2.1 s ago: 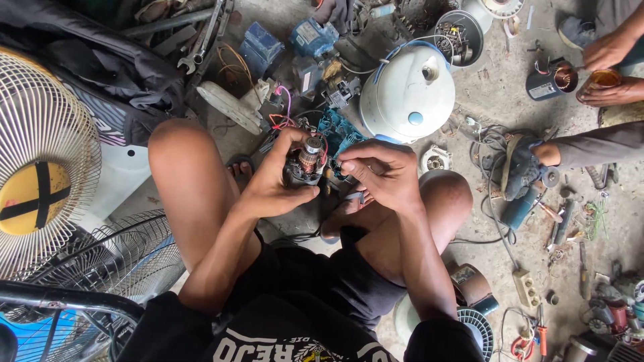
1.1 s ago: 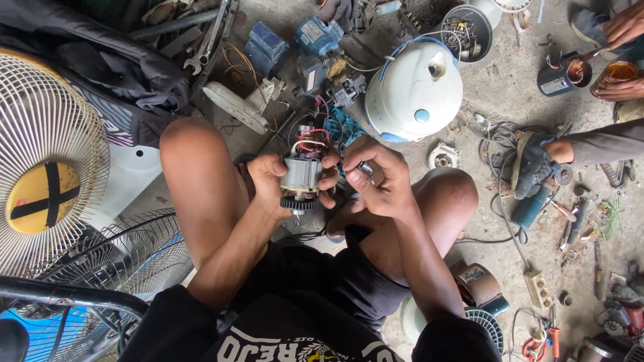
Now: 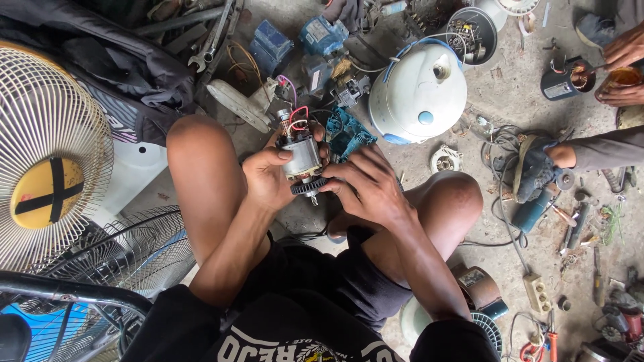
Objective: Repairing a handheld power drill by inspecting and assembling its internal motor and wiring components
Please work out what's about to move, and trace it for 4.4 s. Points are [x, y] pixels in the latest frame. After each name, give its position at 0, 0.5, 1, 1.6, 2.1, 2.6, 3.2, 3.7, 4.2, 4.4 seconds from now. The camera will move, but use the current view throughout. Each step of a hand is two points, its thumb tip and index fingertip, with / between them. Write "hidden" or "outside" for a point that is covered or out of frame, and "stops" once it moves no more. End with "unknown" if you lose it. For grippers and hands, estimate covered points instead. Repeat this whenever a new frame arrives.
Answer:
drill motor with attached wiring: [302, 158] [301, 157] [299, 161] [307, 167] [314, 173] [313, 169] [296, 151] [308, 160] [313, 168] [312, 171]
left hand: [280, 156]/[311, 127] [291, 163]/[300, 123] [303, 182]/[292, 127] [324, 183]/[307, 132] [336, 175]/[324, 157] [333, 184]/[312, 124] [320, 165]/[303, 109] [322, 172]/[324, 121] [320, 185]/[321, 138] [321, 188]/[326, 141]
right hand: [322, 185]/[321, 173] [321, 182]/[325, 173] [323, 187]/[323, 175] [324, 186]/[329, 168] [323, 183]/[331, 168] [318, 184]/[329, 157] [332, 184]/[319, 136] [338, 162]/[339, 157] [327, 162]/[326, 165] [325, 166]/[322, 170]

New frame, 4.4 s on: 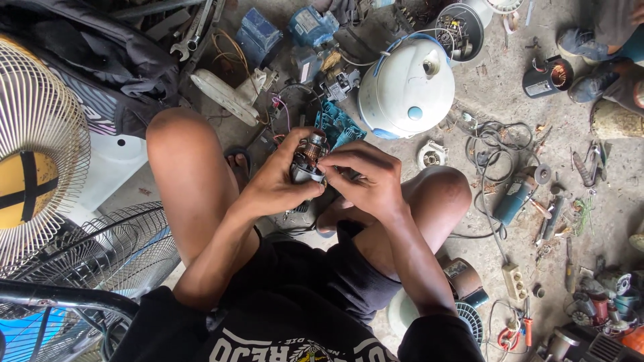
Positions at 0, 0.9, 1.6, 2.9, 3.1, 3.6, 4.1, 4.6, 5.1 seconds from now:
drill motor with attached wiring: [308, 166] [310, 178] [313, 180] [316, 167] [316, 164] [310, 162] [304, 150] [314, 165] [320, 169]
left hand: [317, 183]/[322, 135] [323, 182]/[332, 151] [324, 169]/[328, 146] [330, 185]/[333, 137] [330, 177]/[331, 127] [286, 163]/[327, 119] [323, 164]/[299, 96] [330, 161]/[306, 135] [333, 164]/[319, 138]
right hand: [322, 161]/[320, 165] [330, 179]/[334, 178] [334, 180]/[328, 158] [333, 166]/[323, 164] [335, 160]/[324, 155] [399, 145]/[391, 140] [343, 154]/[350, 148] [337, 156]/[337, 155] [344, 153]/[339, 158]

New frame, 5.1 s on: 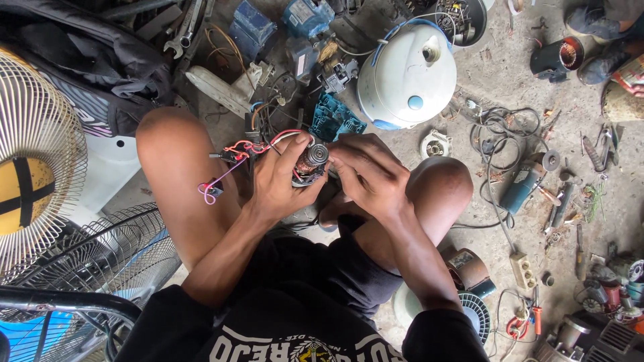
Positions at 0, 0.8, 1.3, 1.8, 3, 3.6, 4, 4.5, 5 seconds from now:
drill motor with attached wiring: [310, 166] [310, 161] [309, 160] [306, 157] [309, 158] [311, 174] [297, 169] [301, 179] [302, 180]
left hand: [325, 160]/[308, 134] [328, 161]/[308, 122] [330, 164]/[303, 117] [327, 161]/[300, 115] [327, 155]/[305, 129] [332, 161]/[311, 156] [330, 170]/[294, 147] [327, 176]/[298, 162] [325, 171]/[303, 163]
right hand: [334, 149]/[329, 154] [331, 145]/[326, 152] [331, 143]/[324, 148] [325, 147]/[318, 150] [336, 144]/[327, 147] [337, 160]/[334, 159] [341, 169]/[332, 170] [336, 175]/[332, 174] [326, 181]/[323, 179]

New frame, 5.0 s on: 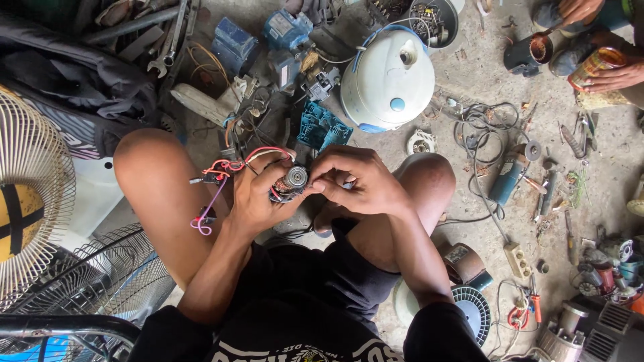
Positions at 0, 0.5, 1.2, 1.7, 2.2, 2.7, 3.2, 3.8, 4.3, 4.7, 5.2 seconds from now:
drill motor with attached wiring: [290, 184] [294, 179] [293, 181] [282, 205] [283, 209] [284, 209] [284, 208] [291, 203] [271, 170] [272, 158] [274, 159]
left hand: [311, 174]/[289, 167] [319, 180]/[291, 164] [312, 174]/[290, 167] [301, 196]/[293, 204] [305, 205]/[298, 214] [305, 212]/[298, 224] [310, 207]/[308, 224] [314, 196]/[316, 214] [289, 177]/[269, 138] [250, 138]/[263, 132] [262, 135]/[261, 125]
right hand: [313, 183]/[310, 182] [323, 164]/[317, 163] [312, 167]/[311, 167] [307, 200]/[311, 199] [307, 202]/[312, 201] [305, 202]/[317, 203] [305, 199]/[320, 204] [315, 192]/[323, 200] [334, 156]/[331, 130] [281, 221]/[284, 134] [272, 208]/[279, 147]

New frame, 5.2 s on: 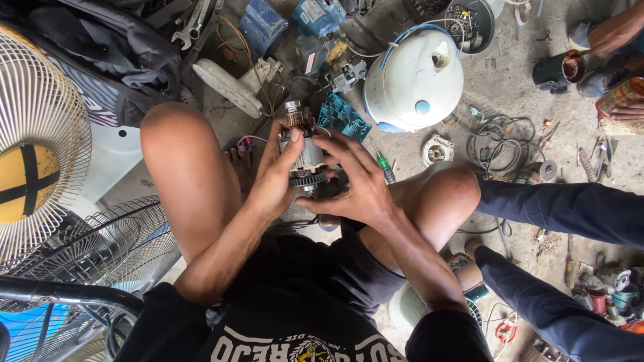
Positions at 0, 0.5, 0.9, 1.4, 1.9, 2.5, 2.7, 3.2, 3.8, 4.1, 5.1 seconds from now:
drill motor with attached wiring: [304, 151] [259, 148] [248, 150] [277, 155] [278, 146] [282, 157] [303, 179] [300, 169] [325, 166] [315, 156] [309, 146]
teal drill housing half: [343, 118] [343, 118] [345, 130] [340, 126] [358, 107] [347, 106] [327, 118] [343, 120] [357, 112] [325, 121] [338, 118]
left hand: [297, 125]/[293, 114] [246, 116]/[267, 123] [233, 119]/[256, 128] [283, 140]/[281, 123] [280, 143]/[278, 116] [313, 175]/[281, 144] [322, 184]/[313, 168] [327, 185]/[302, 166] [334, 214]/[309, 123] [340, 189]/[296, 126] [341, 162]/[294, 117]
right hand: [296, 201]/[313, 140] [360, 113]/[363, 99] [354, 157]/[359, 135] [347, 147]/[349, 153] [381, 113]/[385, 116] [385, 118]/[370, 125] [346, 125]/[339, 124] [356, 149]/[354, 127] [361, 145]/[364, 104] [339, 160]/[337, 130] [351, 135]/[347, 128]

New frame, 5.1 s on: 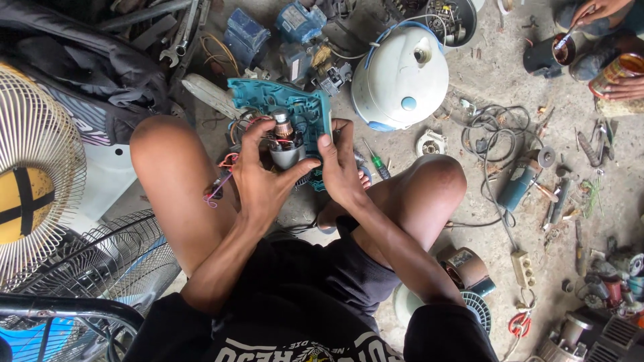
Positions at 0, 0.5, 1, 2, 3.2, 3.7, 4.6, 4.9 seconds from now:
drill motor with attached wiring: [287, 149] [288, 145] [301, 144] [316, 187] [267, 117] [253, 108] [230, 116] [228, 116]
teal drill housing half: [302, 119] [299, 118] [303, 123] [304, 186] [266, 132] [251, 123] [231, 125] [229, 125]
left hand: [319, 162]/[270, 123] [327, 159]/[275, 121] [308, 160]/[287, 121] [297, 163]/[300, 145] [236, 118]/[237, 115] [207, 145]/[220, 139] [234, 134]/[194, 122] [235, 138]/[196, 124]
right hand: [326, 135]/[324, 129] [318, 137]/[316, 124] [289, 165]/[318, 125] [319, 191]/[314, 155] [303, 171]/[306, 148] [291, 204]/[291, 183] [299, 190]/[306, 186] [295, 193]/[298, 187]

